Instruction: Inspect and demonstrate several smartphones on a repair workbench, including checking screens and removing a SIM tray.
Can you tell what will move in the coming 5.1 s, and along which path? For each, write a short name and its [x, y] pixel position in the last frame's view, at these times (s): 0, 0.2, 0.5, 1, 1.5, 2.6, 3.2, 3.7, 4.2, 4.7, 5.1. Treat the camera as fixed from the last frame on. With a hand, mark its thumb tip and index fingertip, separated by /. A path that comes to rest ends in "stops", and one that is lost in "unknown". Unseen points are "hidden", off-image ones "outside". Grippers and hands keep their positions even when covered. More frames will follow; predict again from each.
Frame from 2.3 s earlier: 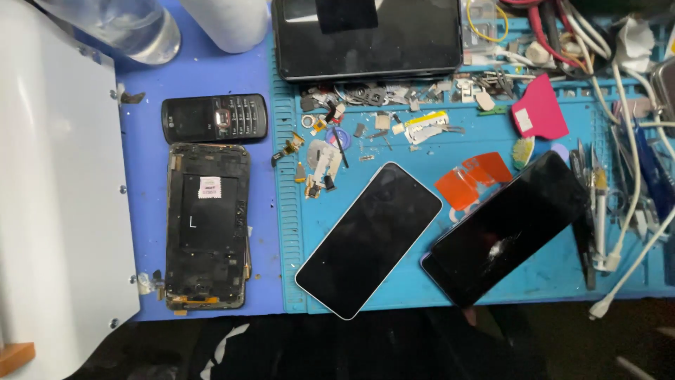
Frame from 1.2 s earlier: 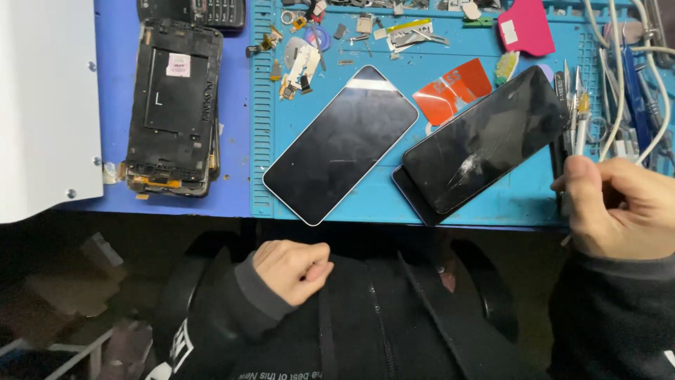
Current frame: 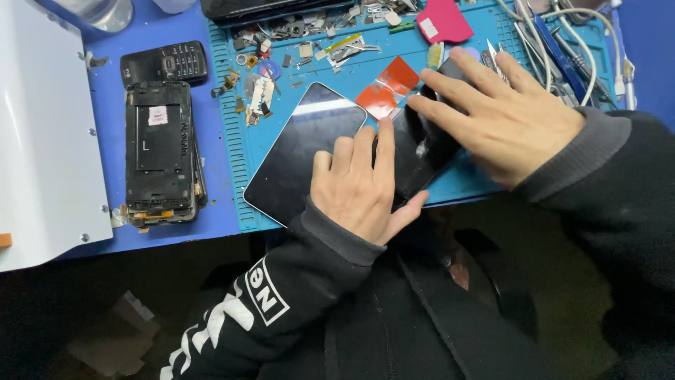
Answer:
gray-blue Motorola phone with cracked screen: [438, 132] [430, 139] [423, 151] [431, 168] [413, 56] outside [352, 66] [343, 39] [334, 54] [368, 77] [432, 72]
purple smartphone with sticker: hidden hidden hidden hidden [400, 74] [326, 14] [334, 141] [249, 99] [271, 103] [318, 94] [519, 66]
left hand: [424, 201]/[383, 116] [418, 200]/[374, 118] [414, 205]/[364, 117] [395, 217]/[348, 126] [271, 186]/[176, 108] [251, 189]/[244, 165] [292, 127]/[245, 83] [314, 164]/[286, 78] [337, 165]/[286, 71] [396, 205]/[270, 56] [278, 209]/[191, 117]
right hand: [481, 146]/[414, 91] [460, 129]/[398, 92] [433, 132]/[389, 100] [468, 188]/[421, 111] [428, 133]/[370, 53] outside/[301, 36] [370, 81]/[330, 170] outside/[307, 45] [373, 39]/[319, 66] [369, 120]/[340, 100] [540, 45]/[470, 60]

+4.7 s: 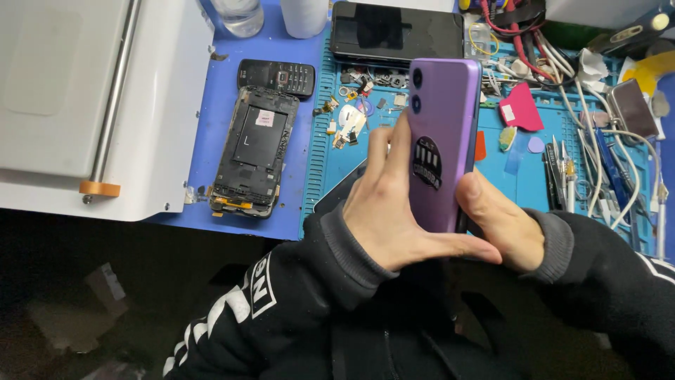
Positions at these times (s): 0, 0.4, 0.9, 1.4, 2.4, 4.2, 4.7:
white smartphone: [337, 194] [337, 194] [399, 185] [396, 172] [358, 194] [351, 196] [381, 202]
gray-blue Motorola phone with cracked screen: [472, 142] [525, 153] [587, 166] [597, 159] [580, 95] [402, 65] [402, 65]
purple smartphone with sticker: [441, 146] [592, 168] [555, 180] [566, 178] [554, 104] [402, 78] [402, 78]
left hand: [491, 258]/[413, 106] [376, 234]/[321, 134] [399, 226]/[384, 151] [392, 206]/[352, 112] [324, 181]/[389, 184] [314, 174]/[382, 195] [365, 222]/[409, 181]
right hand: [471, 178]/[428, 153] [607, 154]/[536, 150] [549, 210]/[541, 163] [558, 208]/[552, 156] [560, 91]/[539, 73] unknown

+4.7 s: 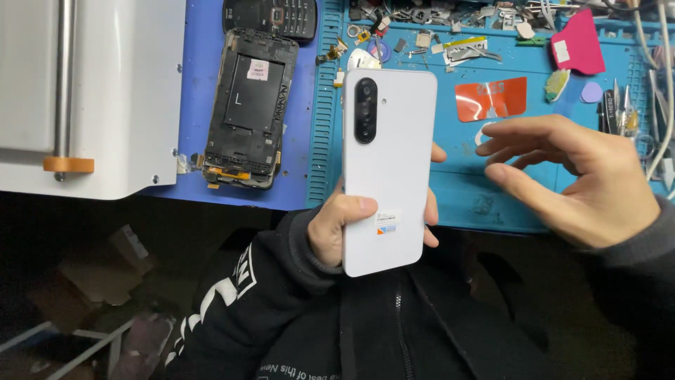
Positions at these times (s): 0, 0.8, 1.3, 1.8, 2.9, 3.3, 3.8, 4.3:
white smartphone: [388, 172] [393, 173] [377, 163] [397, 166] [376, 164] [422, 192] [398, 195] [398, 182]
left hand: [368, 199]/[425, 141] [348, 163]/[431, 156] [337, 156]/[410, 136] [359, 162]/[428, 145] [355, 180]/[413, 125] [386, 198]/[440, 153] [373, 177]/[408, 105] [384, 162]/[355, 86]
right hand: [500, 174]/[496, 133] [458, 228]/[448, 156] [448, 304]/[426, 234] [413, 283]/[386, 179] [464, 298]/[423, 220] [477, 251]/[472, 179] [460, 248]/[456, 201] [435, 281]/[440, 169]

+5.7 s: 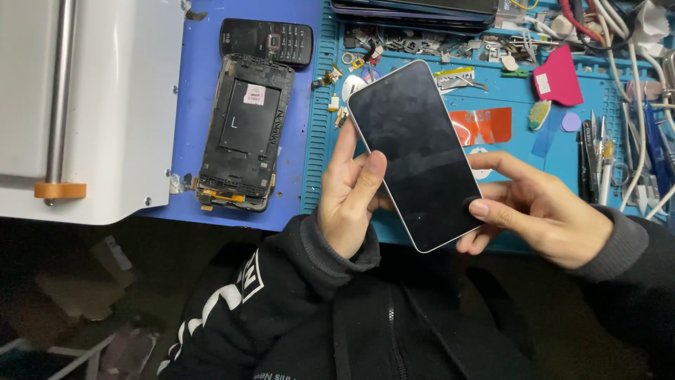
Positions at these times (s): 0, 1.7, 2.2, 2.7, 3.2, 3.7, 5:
white smartphone: [418, 156] [347, 158] [341, 163] [337, 152] [338, 158] [334, 181] outside
gray-blue Motorola phone with cracked screen: [413, 5] outside outside [468, 218] [470, 213] stops
purple smartphone with sticker: [413, 17] [404, 15] [474, 55] hidden hidden hidden hidden
left hand: [378, 154]/[364, 102] [389, 206]/[389, 122] [381, 215]/[392, 127] [328, 193]/[380, 103] [304, 182]/[384, 105] [335, 217]/[353, 107] [384, 193]/[369, 133]
right hand: [479, 209]/[458, 170] [424, 33]/outside [518, 97]/outside [477, 261]/[468, 169] [462, 234]/[468, 151] [362, 248]/[346, 146] [425, 25]/outside

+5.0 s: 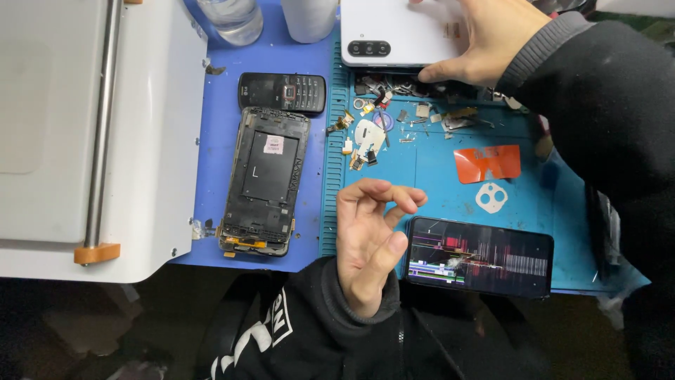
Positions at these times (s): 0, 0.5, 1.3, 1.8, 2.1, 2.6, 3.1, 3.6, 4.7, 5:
white smartphone: [409, 30] [416, 67] stops
gray-blue Motorola phone with cracked screen: [480, 258] [480, 258] [486, 273] [482, 278] [499, 283] [519, 228] [521, 243] [506, 284] [446, 260] [457, 272]
left hand: [404, 240]/[385, 184] [408, 237]/[386, 187] [431, 312]/[439, 218] [428, 301]/[449, 218] [449, 315]/[451, 232] [468, 239]/[432, 148] [460, 248]/[423, 163] [457, 310]/[466, 206] [477, 296]/[432, 174] [489, 319]/[439, 174]

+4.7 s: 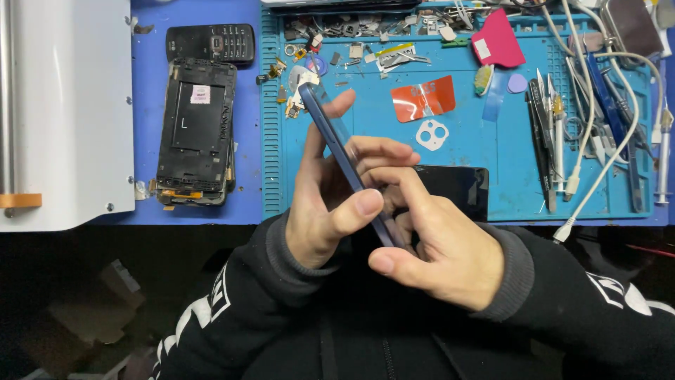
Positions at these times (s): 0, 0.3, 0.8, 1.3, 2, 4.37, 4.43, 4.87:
white smartphone: [337, 2] [337, 2] [337, 2] hidden hidden outside [545, 23] [650, 84]
gray-blue Motorola phone with cracked screen: [350, 174] [360, 184] [434, 198] [428, 182] [461, 195] [414, 197] [416, 197] [408, 153]
left hand: [373, 202]/[350, 98] [373, 217]/[351, 95] [373, 230]/[354, 131] [357, 178]/[366, 138] [374, 194]/[407, 169] [412, 240]/[413, 153] [417, 234]/[425, 154] [377, 193]/[417, 94]
right hand: [375, 261]/[369, 179] [391, 268]/[384, 179] [463, 236]/[460, 155] [463, 217]/[466, 138] [491, 235]/[439, 160] [504, 84]/outside [515, 96]/outside [594, 137]/[593, 89]

